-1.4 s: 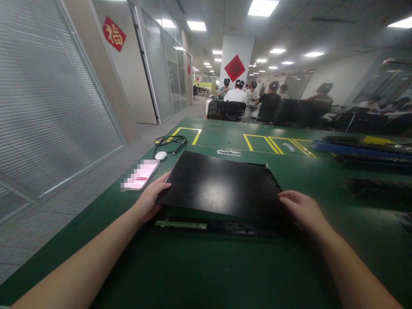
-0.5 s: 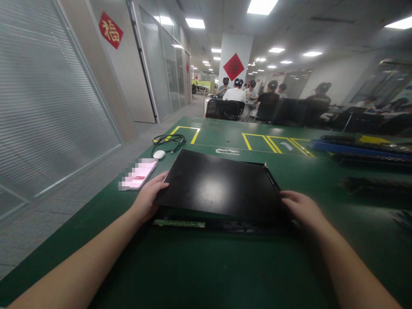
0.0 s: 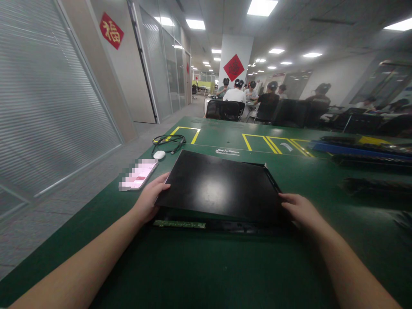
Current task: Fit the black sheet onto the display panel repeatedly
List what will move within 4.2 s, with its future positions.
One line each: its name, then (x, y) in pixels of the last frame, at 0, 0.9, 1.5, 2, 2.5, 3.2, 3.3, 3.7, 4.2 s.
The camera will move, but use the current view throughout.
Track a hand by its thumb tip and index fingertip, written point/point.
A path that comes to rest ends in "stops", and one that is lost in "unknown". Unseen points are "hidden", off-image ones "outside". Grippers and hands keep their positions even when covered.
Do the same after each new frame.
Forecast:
left hand: (173, 186)/(179, 172) (174, 186)/(177, 173) (172, 188)/(173, 173) (173, 187)/(175, 171) (174, 181)/(175, 171) (177, 191)/(174, 181) (178, 191)/(173, 183) stops

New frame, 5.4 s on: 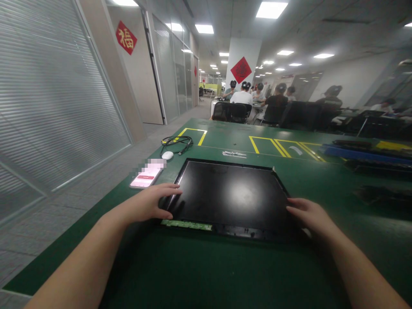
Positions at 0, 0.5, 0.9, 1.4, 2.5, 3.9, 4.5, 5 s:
left hand: (171, 215)/(184, 193) (173, 216)/(186, 197) (175, 213)/(184, 193) (176, 192)/(179, 186) (174, 191)/(181, 187) (174, 188)/(181, 186) (172, 189)/(181, 185) (177, 216)/(187, 183)

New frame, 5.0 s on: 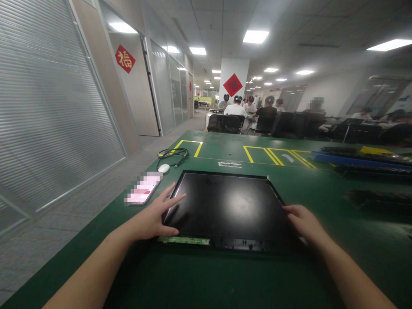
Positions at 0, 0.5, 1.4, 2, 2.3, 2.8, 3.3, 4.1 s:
left hand: (175, 232)/(184, 197) (176, 232)/(186, 210) (176, 232)/(184, 215) (171, 205)/(175, 202) (170, 201)/(176, 198) (174, 196)/(175, 189) (177, 199)/(171, 186) (177, 196)/(182, 188)

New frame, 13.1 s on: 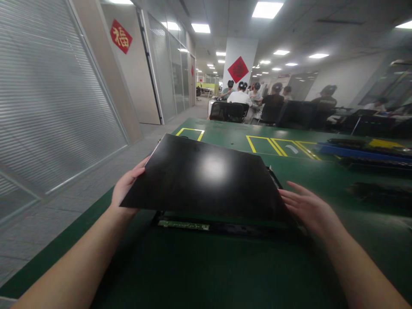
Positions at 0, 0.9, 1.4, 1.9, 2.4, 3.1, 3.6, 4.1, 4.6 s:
thin black sheet: (212, 177) (218, 183) (221, 187) (223, 188) stops
left hand: (149, 169)/(157, 155) (169, 175)/(174, 163) (174, 181)/(176, 167) (176, 183)/(179, 171) (176, 179)/(177, 177) (177, 181)/(177, 178) stops
right hand: (292, 195)/(287, 182) (293, 194)/(291, 191) (292, 194)/(290, 194) (287, 198)/(286, 199) stops

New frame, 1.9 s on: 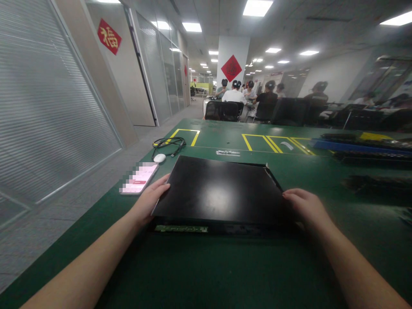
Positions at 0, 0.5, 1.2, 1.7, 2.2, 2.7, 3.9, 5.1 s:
right hand: (284, 194)/(283, 196) (283, 197)/(281, 198) (284, 197)/(281, 199) (285, 197)/(281, 199) (285, 197)/(281, 199) (286, 196)/(282, 198) (284, 201)/(279, 197) (288, 206)/(279, 196)

